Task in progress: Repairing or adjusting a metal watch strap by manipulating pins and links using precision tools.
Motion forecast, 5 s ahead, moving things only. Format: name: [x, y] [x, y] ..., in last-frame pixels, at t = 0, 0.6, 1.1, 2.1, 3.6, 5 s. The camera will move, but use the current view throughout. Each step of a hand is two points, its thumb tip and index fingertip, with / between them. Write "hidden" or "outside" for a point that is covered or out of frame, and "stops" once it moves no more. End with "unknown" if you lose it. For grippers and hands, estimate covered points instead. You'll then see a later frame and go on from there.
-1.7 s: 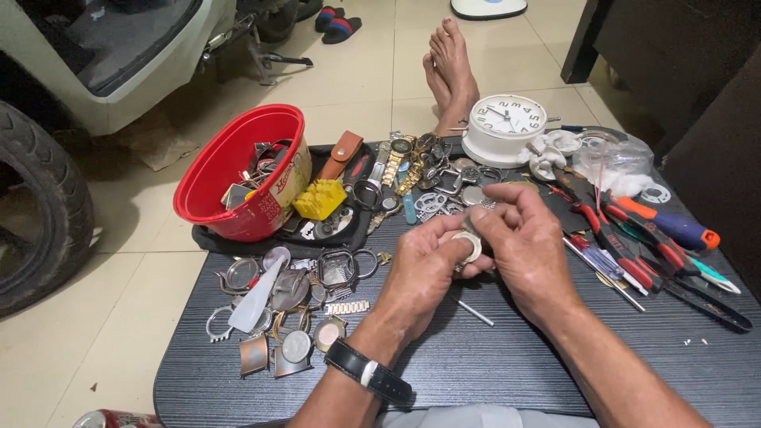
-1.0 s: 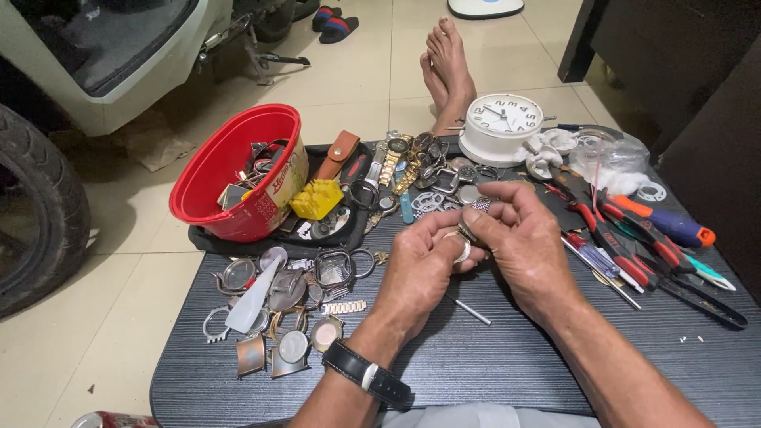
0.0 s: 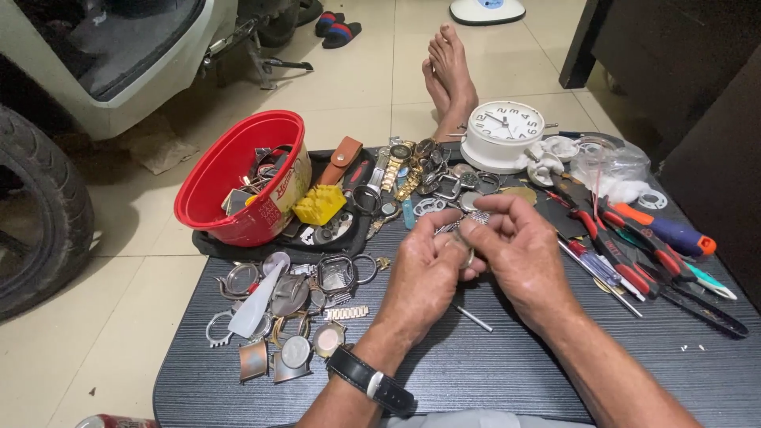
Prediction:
left hand: [457, 248]/[455, 216] [468, 246]/[455, 230] [455, 247]/[480, 238] [455, 243]/[468, 220] [444, 248]/[456, 212] [465, 253]/[474, 265]
right hand: [459, 225]/[474, 204] [484, 202]/[488, 199] [461, 211]/[468, 204] [455, 225]/[464, 209] [473, 214]/[476, 214] [480, 223]/[493, 207]

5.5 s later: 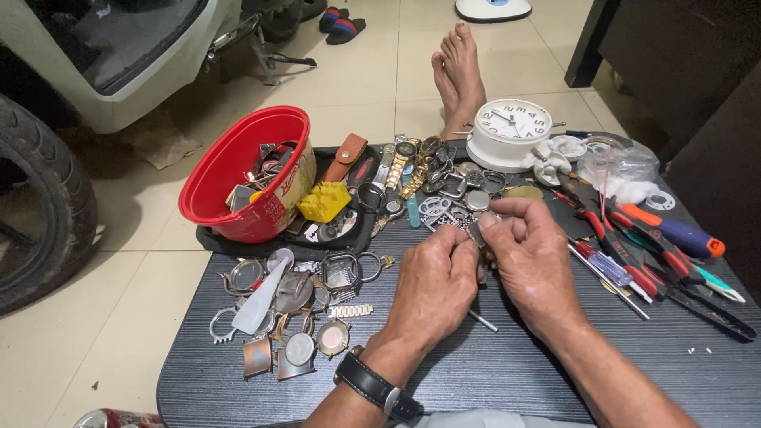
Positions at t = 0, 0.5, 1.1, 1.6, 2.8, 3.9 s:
small dark sandpaper piece: [476, 232] [478, 235] [482, 223] [472, 232] hidden [504, 226]
left hand: [462, 249]/[479, 260] [464, 253]/[484, 262] [464, 250]/[478, 249] [453, 241]/[472, 250] [454, 250]/[478, 249] [418, 217]/[433, 228]
right hand: [485, 222]/[496, 207] [489, 219]/[497, 205] [493, 209]/[493, 205] [476, 220]/[483, 213] [463, 226]/[486, 201] [514, 224]/[520, 209]

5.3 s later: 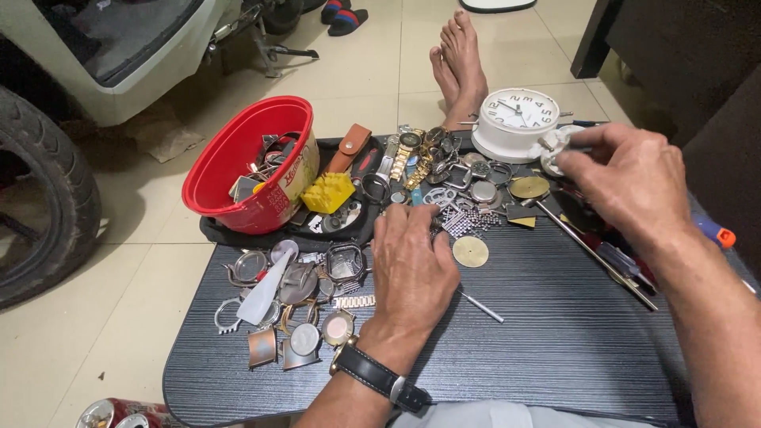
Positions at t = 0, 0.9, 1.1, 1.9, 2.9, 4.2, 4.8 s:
crumpled white cloth: [556, 147] [550, 143] [546, 146] [552, 148] [559, 159] [559, 159] [544, 157]
left hand: [439, 237]/[436, 211] [454, 235]/[444, 220] stops
right hand: [568, 163]/[579, 144] [548, 154]/[561, 150] [548, 158]/[555, 162] [533, 160]/[554, 130] [591, 154]/[579, 154] [615, 128]/[625, 144] [540, 176]/[558, 169]

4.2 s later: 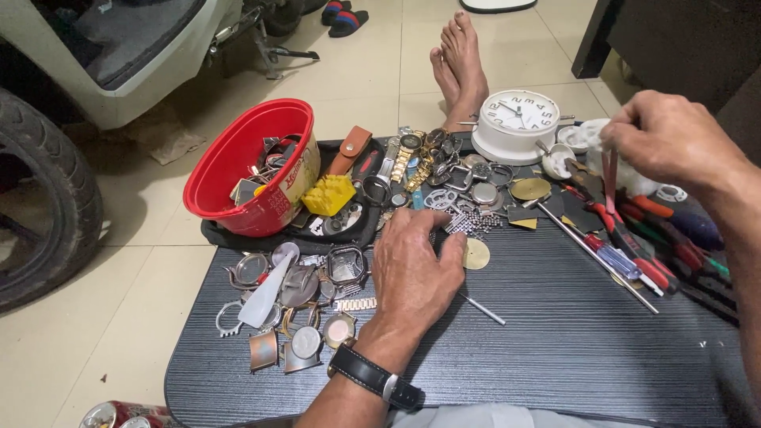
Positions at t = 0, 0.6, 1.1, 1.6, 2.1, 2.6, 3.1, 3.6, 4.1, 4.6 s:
dark sandpaper square: hidden hidden hidden hidden hidden hidden hidden hidden [622, 184] [522, 247]
pink tweezers: [610, 176] hidden hidden [611, 174] [611, 174] [629, 196] [629, 184] [613, 192] [601, 200] [601, 200]
crumpled white cloth: [559, 159] [543, 157] [544, 160] stops
red and black pliers: [620, 234] [620, 234] [620, 234] [620, 234] [620, 234] [620, 217] [636, 249] stops
left hand: [458, 238]/[446, 225] [456, 237]/[442, 222] [458, 236]/[444, 222] [457, 236]/[445, 224] [458, 238]/[446, 224] [458, 237]/[446, 224] [458, 237]/[444, 224] [458, 238]/[444, 224] [460, 238]/[447, 225] [436, 247]/[425, 220]
right hand: [615, 128]/[624, 144] [539, 176]/[558, 170] [550, 182]/[560, 167] [588, 200]/[633, 169] [598, 225]/[640, 181] [618, 244]/[656, 200] [649, 224]/[656, 208] [661, 211]/[659, 195] [623, 199]/[646, 158] [534, 247]/[524, 250]

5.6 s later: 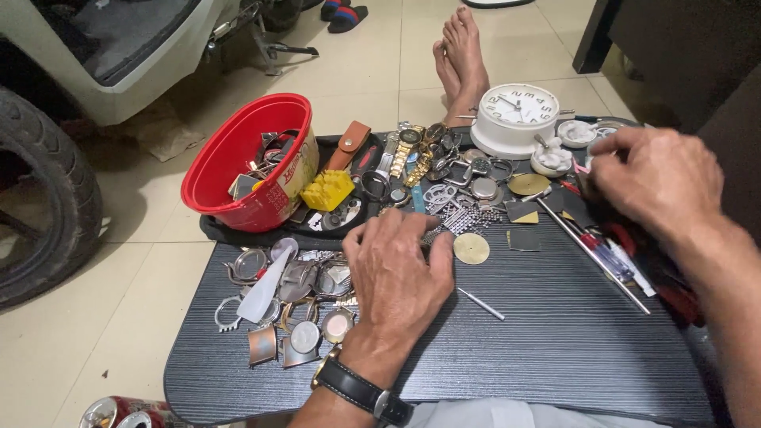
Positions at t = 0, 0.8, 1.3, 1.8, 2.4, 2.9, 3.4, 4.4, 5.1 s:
square steel watch case: [335, 278] [338, 282] [338, 282] [338, 282] [338, 282] [338, 282] [338, 282] [350, 277] [321, 261]
left hand: [445, 237]/[437, 228] [448, 240]/[438, 231] [443, 235]/[437, 225] [445, 236]/[439, 228] [441, 237]/[437, 228] [434, 239]/[429, 219] [466, 245]/[452, 224] [335, 266]/[344, 253] [318, 262]/[316, 253]
right hand: [609, 160]/[605, 155] [582, 168]/[576, 165] [585, 173]/[582, 175] [578, 159]/[601, 150] [602, 133]/[599, 127] [525, 210]/[523, 199] [543, 217]/[541, 199] [476, 255]/[484, 244] [484, 250]/[481, 243]

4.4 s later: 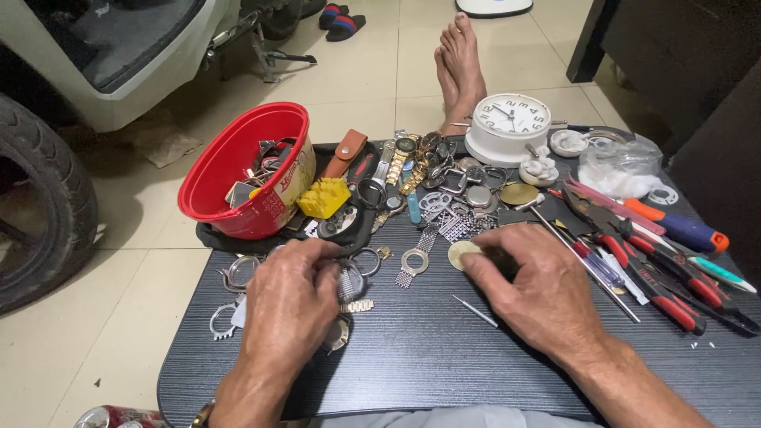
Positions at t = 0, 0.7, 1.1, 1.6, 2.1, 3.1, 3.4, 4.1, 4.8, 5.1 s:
pale gold watch dial: [463, 254] [466, 243] [473, 236] [473, 236] [471, 236] [481, 239] stops
round silver watch case back: [299, 343] [299, 343] [299, 343] [299, 343] hidden hidden [456, 249] [467, 259] [467, 256] [458, 245]
square steel watch case: [345, 283] [316, 267] hidden hidden hidden hidden hidden hidden hidden hidden
left hand: [330, 271]/[339, 259] [313, 268]/[311, 259] [350, 325]/[339, 316] [294, 312]/[291, 306] [341, 344]/[329, 317] [417, 260]/[409, 254] [453, 256]/[441, 224] [455, 253]/[460, 250] [462, 247]/[468, 249] [454, 254]/[456, 229]
right hand: [468, 261]/[476, 251] [476, 256]/[474, 250] [475, 251]/[476, 242] [474, 253]/[475, 244] [473, 256]/[474, 245] [492, 232]/[477, 244] [480, 266]/[474, 244] [489, 265]/[485, 271] [480, 267]/[480, 275] [482, 268]/[483, 278]

